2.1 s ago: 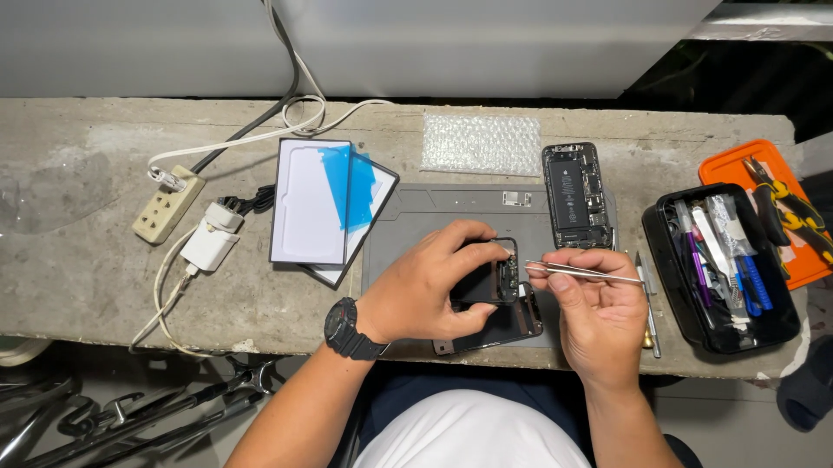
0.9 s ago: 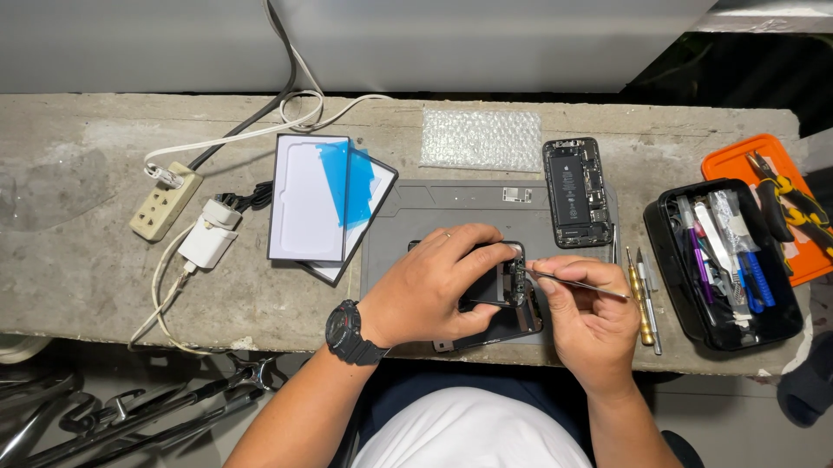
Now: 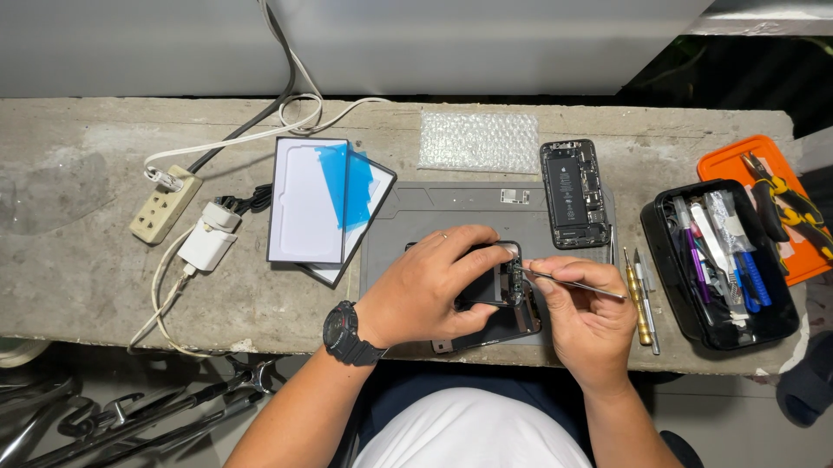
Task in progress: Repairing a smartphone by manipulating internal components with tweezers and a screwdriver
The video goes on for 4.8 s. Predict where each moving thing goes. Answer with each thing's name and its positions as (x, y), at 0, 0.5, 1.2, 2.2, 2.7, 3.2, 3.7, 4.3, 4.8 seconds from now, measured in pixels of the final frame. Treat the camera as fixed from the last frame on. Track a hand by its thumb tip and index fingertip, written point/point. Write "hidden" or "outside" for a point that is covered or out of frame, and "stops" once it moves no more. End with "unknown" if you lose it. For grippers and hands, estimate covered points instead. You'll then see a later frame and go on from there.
metal tweezers: (575, 285) (572, 284) (569, 289) (571, 283) (570, 286) (571, 279) (568, 281) (563, 299) (563, 301)
left hand: (490, 300)/(508, 252) (489, 301)/(508, 256) (486, 300)/(506, 264) (485, 299)/(505, 265) (485, 298)/(505, 264) (484, 301)/(505, 265) (485, 298)/(504, 264) (480, 299)/(499, 268) (478, 299)/(499, 269)
right hand: (541, 281)/(557, 278) (541, 281)/(559, 279) (540, 286)/(556, 283) (540, 283)/(561, 280) (539, 286)/(556, 282) (541, 279)/(561, 276) (536, 281)/(558, 280) (532, 295)/(544, 293) (530, 298)/(542, 296)

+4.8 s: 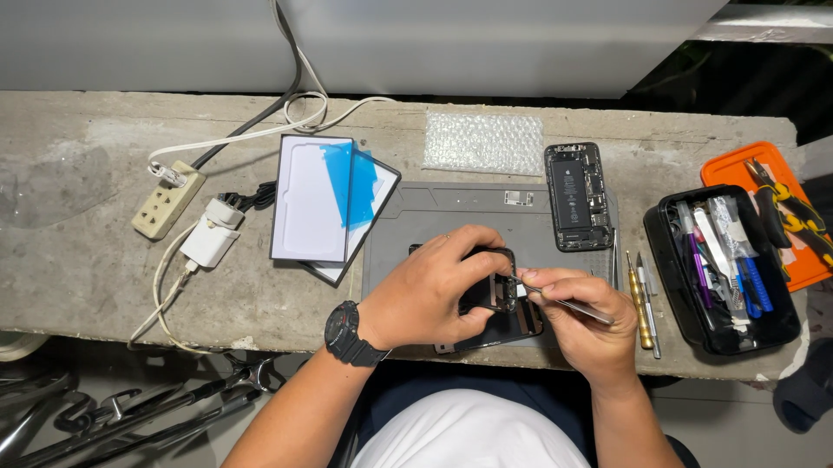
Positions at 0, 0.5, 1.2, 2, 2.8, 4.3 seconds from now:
metal tweezers: (568, 303) (568, 304) (572, 287) (571, 274) (568, 260) (563, 253)
right hand: (535, 300)/(547, 297) (533, 301)/(539, 298) (539, 289)/(556, 281) (542, 282)/(554, 267) (541, 273)/(547, 259) (539, 270)/(543, 253)

